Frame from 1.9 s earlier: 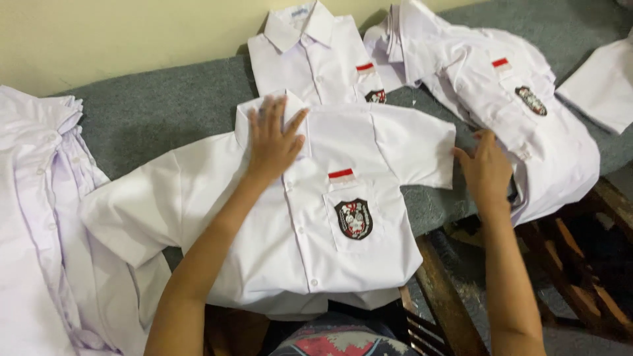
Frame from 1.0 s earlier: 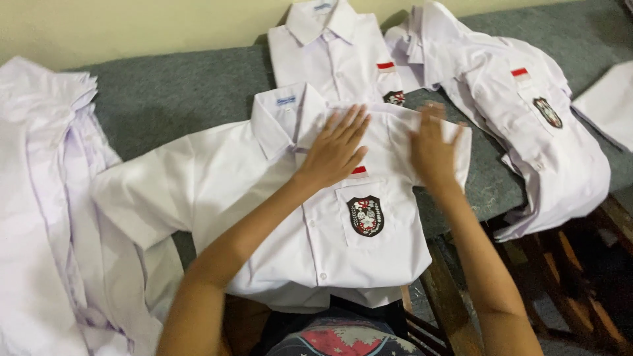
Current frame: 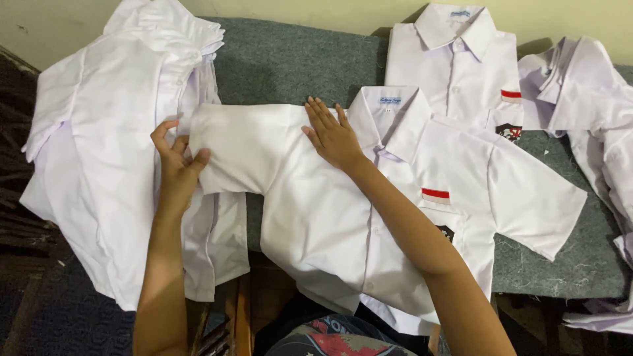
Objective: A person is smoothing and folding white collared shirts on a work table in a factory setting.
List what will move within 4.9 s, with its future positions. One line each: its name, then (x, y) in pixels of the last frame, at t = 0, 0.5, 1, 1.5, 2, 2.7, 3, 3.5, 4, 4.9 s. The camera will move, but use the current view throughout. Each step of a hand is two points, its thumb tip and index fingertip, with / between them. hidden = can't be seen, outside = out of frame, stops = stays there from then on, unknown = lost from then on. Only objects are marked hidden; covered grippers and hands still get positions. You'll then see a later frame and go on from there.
white short-sleeved collared shirt with badge: (366, 203) (367, 200) (367, 200) (367, 200) (374, 197) (387, 171) (381, 186) (385, 186) (383, 186) (386, 181)
left hand: (207, 149)/(173, 124) (272, 152)/(270, 128) (300, 134)/(292, 104) (377, 125)/(373, 95) (310, 113)/(300, 105) (312, 50)/(293, 57) (320, 80)/(316, 72) (448, 140)/(459, 137) (502, 145)/(529, 128) (481, 59)/(480, 55)
right hand: (303, 130)/(305, 107) (303, 130)/(305, 107) (318, 129)/(309, 105) (391, 120)/(406, 96) (464, 126)/(484, 123) (521, 59)/(545, 67) (529, 93)/(538, 81) (503, 230)/(515, 222) (469, 283)/(481, 279) (485, 284)/(495, 272)

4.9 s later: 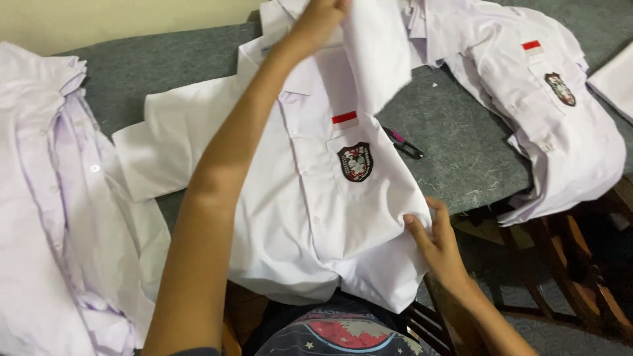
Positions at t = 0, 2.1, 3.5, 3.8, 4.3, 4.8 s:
white short-sleeved collared shirt with badge: (307, 158) outside (294, 124) (294, 134) stops
left hand: (340, 15)/(336, 11) outside (176, 323)/(188, 320) (223, 330)/(231, 325) (234, 326)/(243, 282) (270, 248)/(265, 216)
right hand: (409, 220)/(417, 205) outside (471, 183)/(447, 173) (468, 207)/(438, 191) (478, 205)/(446, 194) (447, 172)/(465, 159)

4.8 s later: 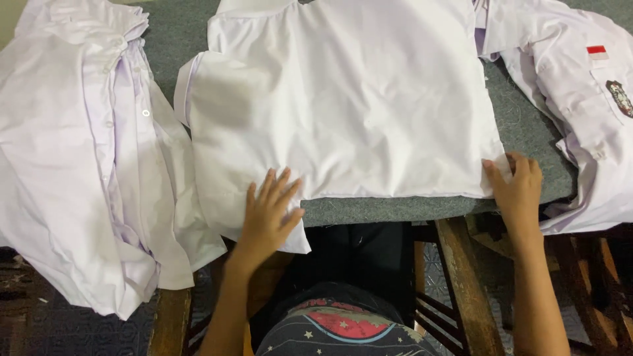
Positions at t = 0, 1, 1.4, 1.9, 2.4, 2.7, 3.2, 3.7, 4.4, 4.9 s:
white short-sleeved collared shirt with badge: (336, 109) (344, 128) (346, 128) (344, 129) (349, 123) stops
left hand: (302, 209)/(301, 178) (202, 203)/(194, 210) (204, 70)/(196, 75) (223, 15)/(218, 36) outside/(216, 8) outside (244, 104)/(252, 87) (224, 148)/(222, 127) (207, 181)/(220, 164) (221, 164)/(224, 145)
right hand: (487, 165)/(507, 155) (513, 180)/(529, 172) (487, 72)/(495, 69) outside/(477, 17) outside (485, 3)/outside (328, 156)/(321, 134) (487, 152)/(488, 141) (502, 146)/(511, 136) (238, 206)/(226, 177)

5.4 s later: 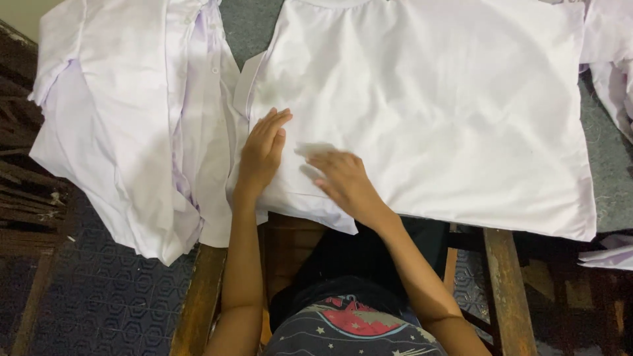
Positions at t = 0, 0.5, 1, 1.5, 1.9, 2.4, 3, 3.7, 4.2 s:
left hand: (283, 130)/(293, 116) (226, 117)/(257, 99) (288, 134)/(296, 116) (300, 138)/(300, 116) (405, 182)/(408, 154) (438, 180)/(439, 150) (450, 185)/(451, 152) (521, 263)/(509, 245) (506, 225)/(495, 186)
right hand: (314, 183)/(306, 162) (311, 186)/(306, 183) (276, 196)/(272, 170) (437, 190)/(449, 166) (406, 190)/(404, 165) (428, 188)/(425, 165) (550, 172)/(567, 159) (553, 178)/(576, 170) (580, 181)/(594, 173)

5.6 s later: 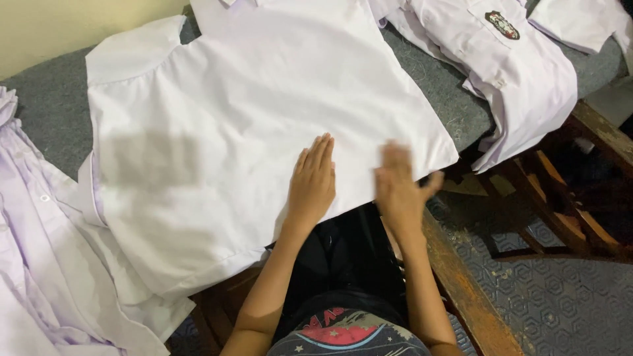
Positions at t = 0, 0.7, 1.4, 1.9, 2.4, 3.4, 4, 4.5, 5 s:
left hand: (331, 165)/(333, 141) (314, 160)/(323, 142) (315, 159)/(325, 143) (343, 172)/(344, 150) (347, 173)/(347, 149) (391, 175)/(403, 146) (376, 207)/(374, 184) (167, 197)/(148, 177) (160, 210)/(138, 192)
right hand: (379, 171)/(386, 145) (334, 198)/(334, 173) (343, 203)/(335, 196) (358, 210)/(351, 181) (395, 194)/(399, 173) (392, 186)/(404, 161) (441, 151)/(455, 132) (199, 217)/(183, 190) (186, 224)/(171, 199)

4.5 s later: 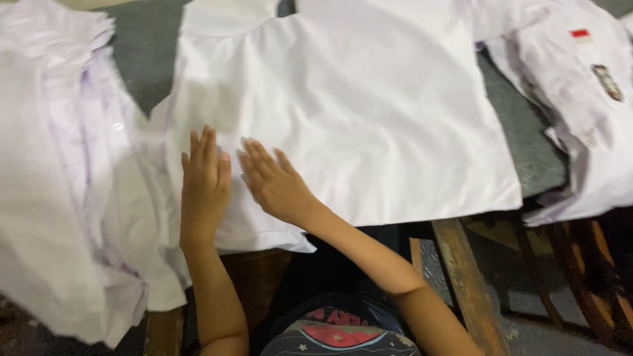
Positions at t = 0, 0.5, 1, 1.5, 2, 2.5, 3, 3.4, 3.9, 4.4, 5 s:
left hand: (228, 156)/(215, 132) (214, 167)/(199, 143) (216, 167)/(198, 143) (343, 178)/(335, 148) (343, 179)/(336, 150) (334, 174)/(328, 143) (195, 118)/(190, 104) (208, 122)/(192, 104) (210, 122)/(192, 104) (331, 121)/(325, 95) (330, 126)/(318, 97)
right hand: (247, 184)/(240, 154) (233, 187)/(226, 159) (375, 164)/(374, 141) (328, 191)/(322, 165) (442, 152)/(451, 134) (441, 144)/(457, 123) (206, 144)/(192, 113) (241, 130)/(236, 105) (333, 114)/(335, 90) (307, 132)/(303, 105) (423, 102)/(420, 77)

